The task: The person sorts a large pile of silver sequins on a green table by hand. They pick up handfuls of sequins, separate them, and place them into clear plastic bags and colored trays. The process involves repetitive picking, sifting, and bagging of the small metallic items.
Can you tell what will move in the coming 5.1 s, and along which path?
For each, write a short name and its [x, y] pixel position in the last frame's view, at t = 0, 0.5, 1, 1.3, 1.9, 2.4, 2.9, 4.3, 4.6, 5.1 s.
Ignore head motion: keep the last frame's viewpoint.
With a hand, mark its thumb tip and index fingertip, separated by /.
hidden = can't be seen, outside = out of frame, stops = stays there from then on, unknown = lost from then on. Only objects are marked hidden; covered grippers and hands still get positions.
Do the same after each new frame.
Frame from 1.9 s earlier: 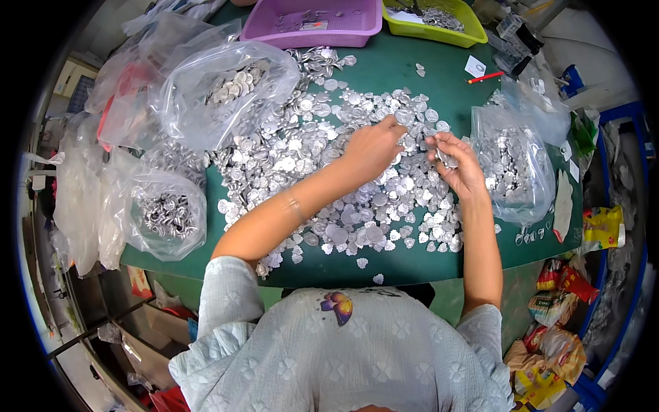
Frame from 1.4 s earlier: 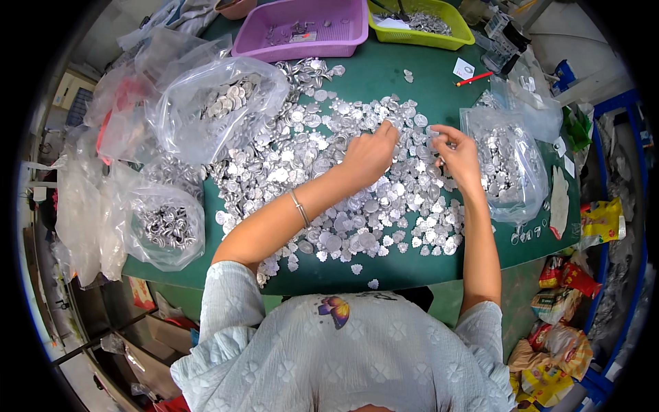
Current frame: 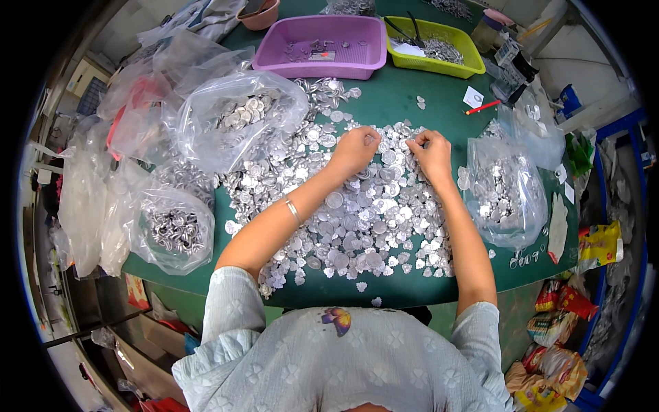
handful of silver sequins: hidden [447, 153] [436, 148] [431, 144] [449, 158] [436, 152] [424, 147] hidden hidden [420, 158]
handful of silver sequins: hidden hidden hidden hidden hidden hidden [336, 132] hidden hidden [343, 148]
left hand: [377, 143]/[377, 137] [380, 141]/[379, 138] [361, 120]/[362, 128] [371, 144]/[370, 135] [373, 145]/[369, 133] [374, 139]/[368, 130] [345, 112]/[350, 114] [365, 136]/[360, 124] [367, 141]/[362, 127] [344, 125]/[354, 131]
right hand: [407, 144]/[418, 143] [452, 128]/[443, 127] [406, 136]/[411, 128] [424, 121]/[423, 125] [449, 141]/[440, 130] [405, 152]/[419, 146] [406, 154]/[417, 144] [366, 155]/[370, 139] [368, 156]/[372, 146] [423, 140]/[418, 132]

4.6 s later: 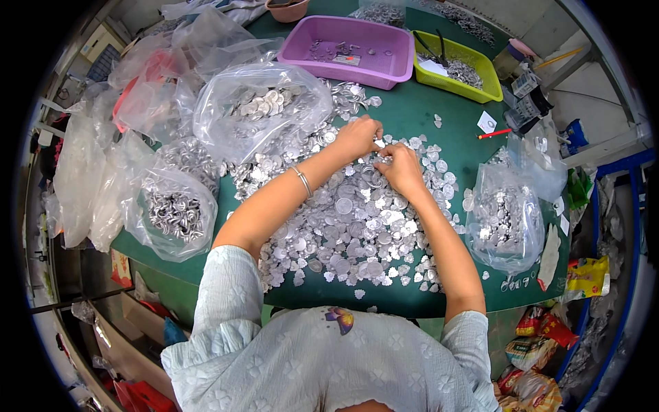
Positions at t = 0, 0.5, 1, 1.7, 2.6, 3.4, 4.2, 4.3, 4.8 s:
handful of silver sequins: hidden [432, 175] [409, 218] [418, 235] hidden hidden hidden hidden hidden
handful of silver sequins: hidden [359, 155] [379, 231] hidden hidden hidden hidden hidden hidden
left hand: [380, 150]/[376, 136] [364, 132]/[372, 139] [376, 207]/[387, 206] [419, 252]/[415, 211] [406, 228]/[415, 217] [406, 219]/[404, 212] [370, 314]/[375, 304] [373, 301]/[380, 293] [387, 219]/[390, 215]
right hand: [378, 166]/[384, 156] [438, 158]/[434, 150] [417, 194]/[410, 186] [424, 231]/[420, 218] [447, 252]/[452, 235] [434, 268]/[458, 252] [441, 285]/[452, 276] [433, 280]/[444, 267] [439, 198]/[444, 183]

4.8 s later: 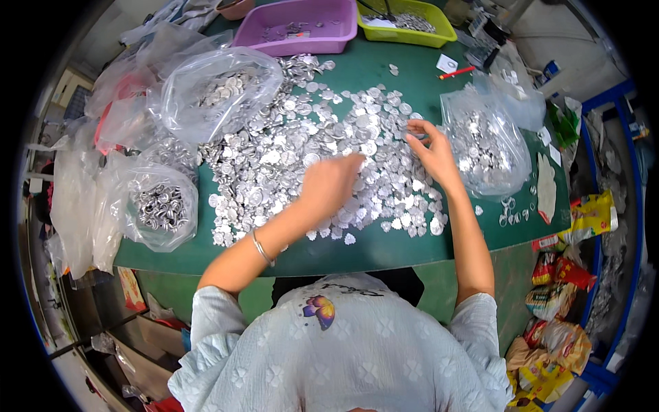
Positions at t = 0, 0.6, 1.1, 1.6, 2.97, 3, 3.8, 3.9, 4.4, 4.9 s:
left hand: [356, 167]/[360, 163] [328, 109]/[325, 93] [327, 102]/[323, 97] [318, 82]/[327, 81] [328, 190]/[324, 180] [327, 190]/[323, 180] [332, 194]/[327, 185] [329, 196]/[324, 186] [336, 197]/[333, 184] [346, 195]/[337, 181]
right hand: [407, 138]/[409, 124] [370, 105]/[370, 90] [351, 102]/[349, 89] [370, 169]/[371, 156] [427, 192]/[420, 194] [435, 195]/[428, 196] [531, 199]/[532, 197] [525, 199]/[520, 199] [357, 189]/[352, 173] [369, 159]/[367, 149]

